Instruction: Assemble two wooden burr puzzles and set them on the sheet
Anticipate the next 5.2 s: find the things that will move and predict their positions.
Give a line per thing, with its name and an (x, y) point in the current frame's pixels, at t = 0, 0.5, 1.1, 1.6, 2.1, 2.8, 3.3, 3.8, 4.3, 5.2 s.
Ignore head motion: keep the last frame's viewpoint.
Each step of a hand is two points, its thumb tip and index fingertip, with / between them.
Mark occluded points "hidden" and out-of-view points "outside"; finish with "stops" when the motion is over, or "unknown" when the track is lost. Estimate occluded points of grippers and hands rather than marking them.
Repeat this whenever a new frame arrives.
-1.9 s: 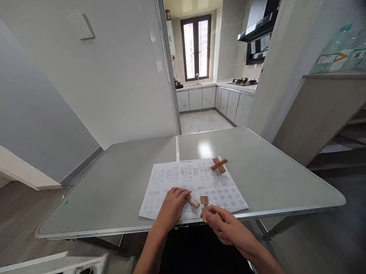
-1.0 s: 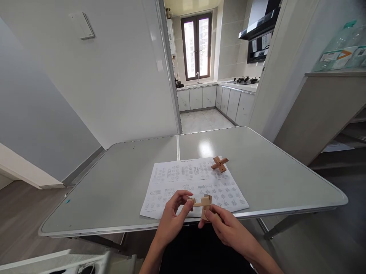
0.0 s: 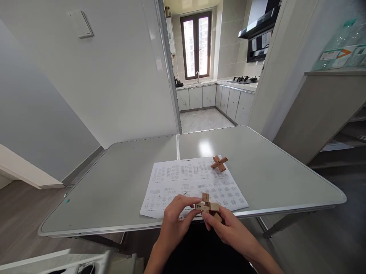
light wooden notched puzzle piece marked 1: (206, 202) (205, 207) (205, 214) (206, 215) (207, 214) (207, 209) (209, 200) (204, 201) (201, 200) (201, 198)
left hand: (198, 210)/(201, 202) (194, 214)/(204, 207) (195, 219)/(206, 211) (195, 222)/(207, 215) (193, 222)/(205, 216) (194, 219)/(206, 217) (206, 216)/(205, 216) (205, 211)/(204, 217) stops
right hand: (203, 211)/(209, 226) (205, 212)/(203, 216) (206, 215)/(208, 225) (206, 216)/(213, 231) (209, 207)/(209, 227) (211, 207)/(206, 222) (212, 206)/(202, 202) (210, 206)/(203, 204) (208, 208)/(206, 211) (209, 208)/(206, 209)

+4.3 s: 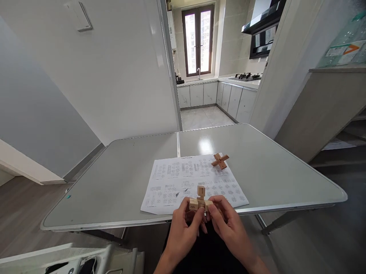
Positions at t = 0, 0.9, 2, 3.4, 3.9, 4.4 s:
light wooden notched puzzle piece marked 2: (200, 205) (201, 205) (200, 204) (201, 213) (200, 209) (195, 203)
left hand: (204, 206)/(202, 214) (204, 207)/(203, 214) (201, 206)/(202, 212) (202, 213)/(204, 220) (203, 211)/(200, 224) (194, 203)/(197, 213)
right hand: (209, 205)/(206, 208) (210, 205)/(206, 206) (208, 207)/(203, 206) (210, 219)/(206, 215) (209, 218)/(208, 213) (206, 216)/(208, 203)

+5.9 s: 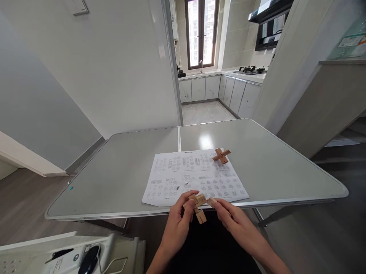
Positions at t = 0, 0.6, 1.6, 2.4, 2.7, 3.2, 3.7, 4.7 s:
light wooden notched puzzle piece marked 1: (200, 213) (203, 217) (204, 207) (205, 226) (204, 225) (201, 224) (201, 231) (231, 172)
light wooden notched puzzle piece marked 2: (198, 201) (201, 205) (205, 203) (201, 216) (201, 215) (199, 216) (202, 224) (231, 172)
light wooden notched puzzle bar: (211, 202) (211, 214) (211, 209) (207, 217) (206, 217) (201, 216) (197, 222) (231, 172)
left hand: (193, 198)/(198, 194) (200, 208)/(202, 198) (204, 207)/(205, 198) (217, 250)/(211, 207) (212, 241)/(208, 209) (211, 242)/(205, 206) (214, 256)/(207, 213) (157, 178)/(154, 172)
right hand: (213, 203)/(206, 208) (208, 212)/(210, 229) (207, 212)/(214, 227) (206, 213)/(216, 234) (205, 214)/(216, 234) (211, 216)/(204, 214) (208, 226)/(206, 233) (234, 177)/(234, 180)

